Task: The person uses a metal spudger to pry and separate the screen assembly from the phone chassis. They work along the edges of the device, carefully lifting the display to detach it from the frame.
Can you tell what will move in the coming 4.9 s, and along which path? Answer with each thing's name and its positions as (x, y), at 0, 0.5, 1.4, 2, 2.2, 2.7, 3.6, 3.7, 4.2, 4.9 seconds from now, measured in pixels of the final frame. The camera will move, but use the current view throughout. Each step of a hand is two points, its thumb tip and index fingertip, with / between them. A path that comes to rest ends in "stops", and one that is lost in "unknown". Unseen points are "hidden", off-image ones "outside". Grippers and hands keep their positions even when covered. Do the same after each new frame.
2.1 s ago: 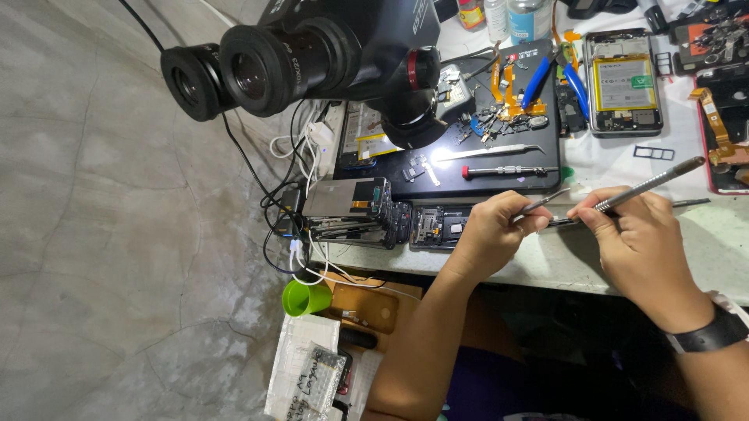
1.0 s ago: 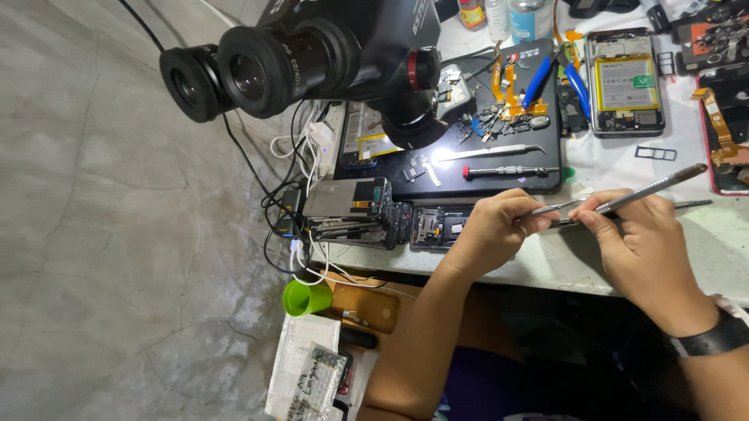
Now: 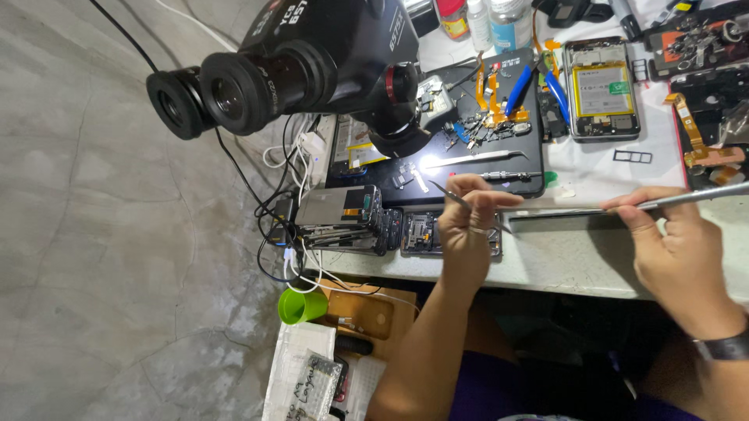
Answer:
black phone chassis with orange flex cables: (582, 216) (582, 216) (581, 222) (584, 222) (585, 221) (584, 222) (602, 226) (602, 226) (603, 224) (606, 219)
knurled metal pry knife: (679, 200) (667, 208) (674, 212) (675, 215) (677, 214) (676, 215) (693, 220) (692, 220) (694, 221) (699, 214)
thin metal spudger: (461, 202) (513, 223) (526, 221) (534, 219) (536, 219) (539, 201) (553, 240) (553, 239) (564, 208) (560, 195)
left hand: (490, 202)/(514, 210) (560, 220)/(555, 212) (565, 222)/(556, 218) (567, 221)/(556, 218) (568, 222)/(557, 216) (571, 210)/(554, 201) (591, 231)/(582, 231) (591, 229)/(581, 228) (593, 215)/(576, 211) (587, 207)/(570, 201)
right hand: (620, 208)/(626, 206) (602, 212)/(609, 205) (603, 214)/(613, 210) (604, 217)/(615, 212) (604, 216)/(614, 211) (603, 217)/(613, 212) (620, 219)/(632, 213) (619, 219)/(631, 213) (623, 222)/(636, 214) (635, 214)/(648, 213)

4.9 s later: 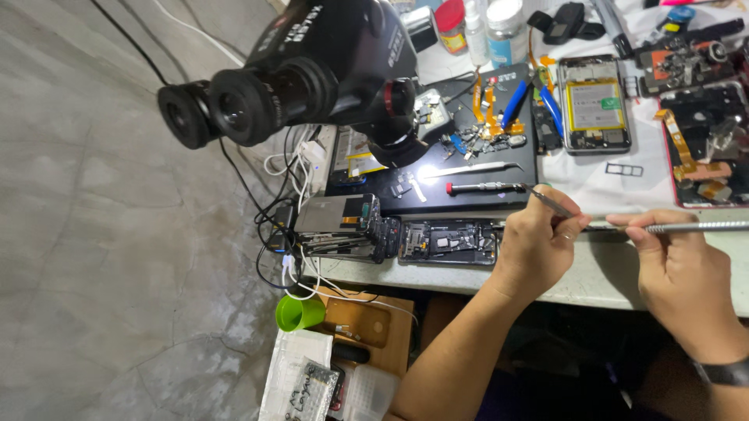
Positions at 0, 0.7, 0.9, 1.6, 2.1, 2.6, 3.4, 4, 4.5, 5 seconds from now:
black phone chassis with orange flex cables: (602, 230) (611, 233) (615, 235) (614, 232) (625, 233) stops
knurled metal pry knife: (693, 227) (699, 222) (703, 225) (718, 233) (717, 234) (720, 240) (736, 244) (742, 243) (741, 250) (748, 261)
thin metal spudger: (556, 206) (570, 235) (571, 224) (569, 206) (580, 225) (582, 217) (587, 209) (589, 223) (591, 201) (590, 198)
left hand: (583, 218)/(566, 212) (599, 235)/(595, 235) (601, 228)/(588, 224) (601, 220)/(584, 214) (614, 231)/(603, 229) (614, 229)/(597, 221) (613, 226)/(599, 217) (619, 232)/(607, 228) (622, 221)/(605, 211) (622, 218)/(603, 209)
right hand: (630, 226)/(643, 225) (631, 225)/(642, 221) (633, 227)/(645, 221) (642, 228)/(655, 223) (645, 231)/(657, 226) (645, 235)/(657, 230) (655, 236)/(660, 230) (655, 235)/(663, 230) (659, 239)/(665, 234) (670, 241)/(678, 235)

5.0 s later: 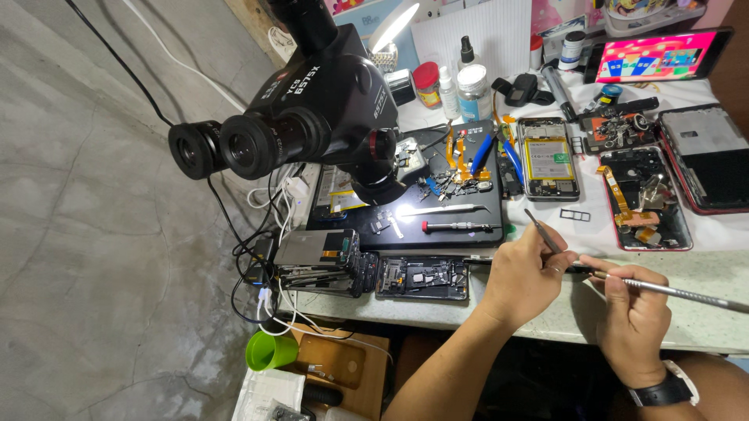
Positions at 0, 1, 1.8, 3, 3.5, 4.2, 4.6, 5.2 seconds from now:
black phone chassis with orange flex cables: (578, 270) (585, 270) (585, 271) (580, 267) (559, 267) (534, 268) (532, 269) (507, 266)
knurled metal pry knife: (674, 292) (664, 280) (664, 281) (658, 276) (655, 276) (638, 274) (640, 276) (575, 279)
thin metal spudger: (545, 235) (565, 232) (564, 225) (559, 228) (500, 260) (445, 250) (444, 239) (448, 235)
left hand: (572, 253)/(556, 245) (587, 251)/(572, 242) (588, 249)/(571, 240) (583, 247)/(568, 239) (525, 254)/(512, 249) (475, 251)/(463, 250) (472, 250)/(463, 246) (478, 248)/(467, 245)
right hand: (613, 274)/(619, 269) (605, 271)/(612, 266) (605, 271)/(612, 266) (602, 269)/(609, 266) (603, 267)/(607, 272) (599, 264)/(604, 268) (604, 266)/(608, 270) (521, 274)/(525, 269)

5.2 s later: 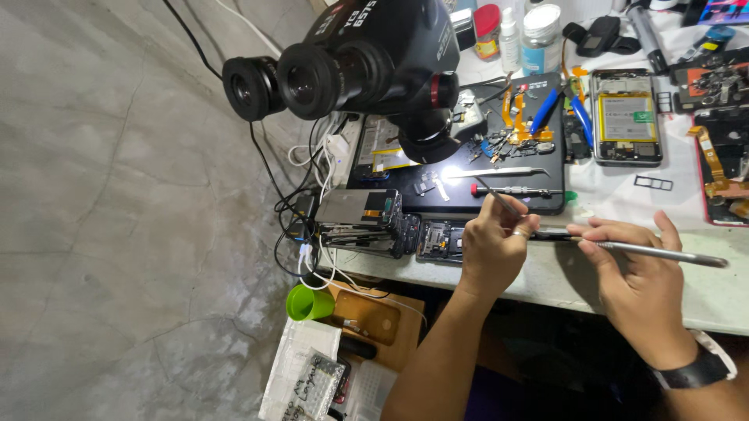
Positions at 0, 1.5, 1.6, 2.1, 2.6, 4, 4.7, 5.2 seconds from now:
black phone chassis with orange flex cables: (568, 235) (555, 240) (556, 239) (554, 236) (557, 238) (559, 237) (591, 231) (597, 235)
knurled metal pry knife: (651, 251) (626, 255) (626, 256) (629, 253) (627, 258) (626, 259) (746, 239) (746, 230)
thin metal spudger: (501, 200) (484, 200) (484, 203) (468, 229) (474, 216) (529, 239) (531, 238) (536, 239)
left hand: (534, 215)/(521, 212) (514, 214)/(503, 211) (513, 215)/(502, 212) (504, 229)/(492, 227) (506, 223)/(497, 222) (516, 236)/(528, 229) (517, 236)/(530, 226) (518, 237)/(535, 228)
right hand: (585, 244)/(590, 239) (572, 246)/(578, 245) (572, 246)/(578, 245) (574, 243)/(582, 247) (573, 246)/(581, 247) (575, 244)/(579, 244) (711, 228)/(703, 236) (698, 232)/(695, 240)

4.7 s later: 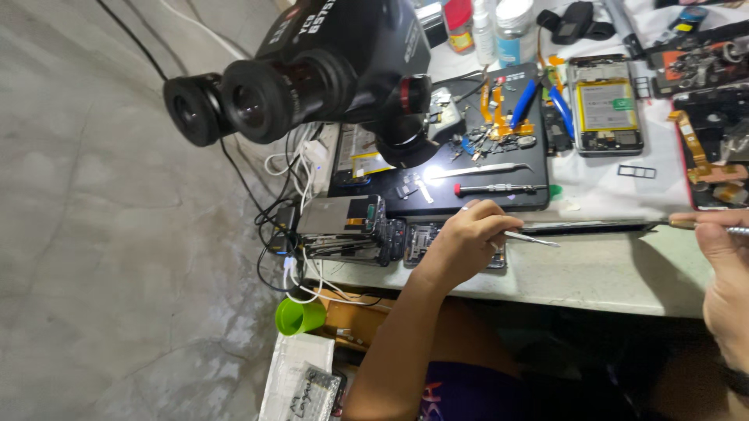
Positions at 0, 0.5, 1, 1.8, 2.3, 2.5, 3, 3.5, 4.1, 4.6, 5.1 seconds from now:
black phone chassis with orange flex cables: (579, 227) (586, 231) (582, 232) (582, 248) (584, 247) (580, 246) (584, 250) (597, 230) (608, 230) (611, 220) (611, 215)
knurled metal pry knife: (735, 230) (734, 218) (742, 212) (605, 185) (497, 168) (487, 176) (488, 179) (500, 187) stops
thin metal spudger: (520, 236) (525, 237) (529, 243) (537, 279) (550, 288) (550, 287) (554, 289) (553, 253) (578, 302) (594, 333) (593, 345)
left hand: (506, 235)/(519, 224) (507, 236)/(523, 227) (512, 236)/(521, 227) (515, 260)/(528, 248) (524, 270)/(538, 252) (526, 270)/(539, 251) (528, 272)/(543, 254) (519, 251)/(534, 241) (535, 280)/(547, 260) (579, 285)/(578, 269) (597, 285)/(594, 273)
right hand: (699, 218)/(691, 226) (686, 221)/(684, 229) (706, 207)/(687, 222) (621, 188)/(625, 177) (508, 175)/(514, 169) (507, 182)/(512, 174) (513, 173)/(512, 173) (653, 269)/(634, 264) (583, 267)/(619, 231) (618, 254)/(596, 202) (644, 246)/(584, 208)

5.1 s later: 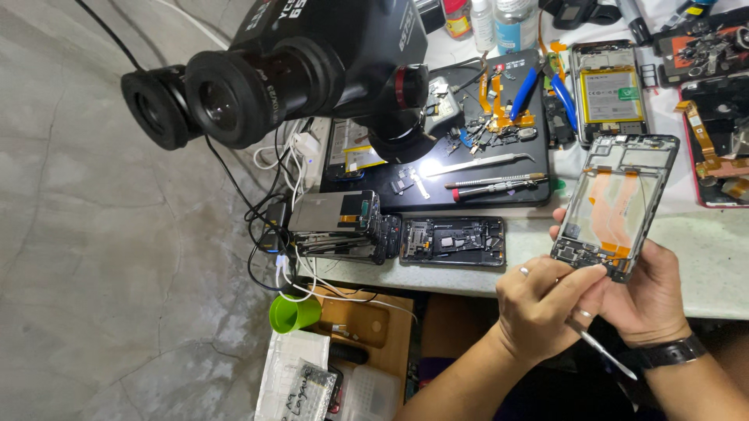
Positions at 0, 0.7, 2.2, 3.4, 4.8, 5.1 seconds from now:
thin metal spudger: (597, 347) (578, 293) (633, 364) (543, 318) (611, 347) (588, 325)
left hand: (601, 283)/(598, 271) (595, 272)/(583, 271) (609, 303)/(641, 281) (596, 281)/(593, 281) (600, 287)/(600, 263) (589, 274)/(586, 255)
right hand: (651, 240)/(585, 199) (622, 254)/(599, 190) (663, 241)/(583, 220) (670, 242)/(595, 208) (628, 247)/(587, 195) (611, 240)/(601, 192)

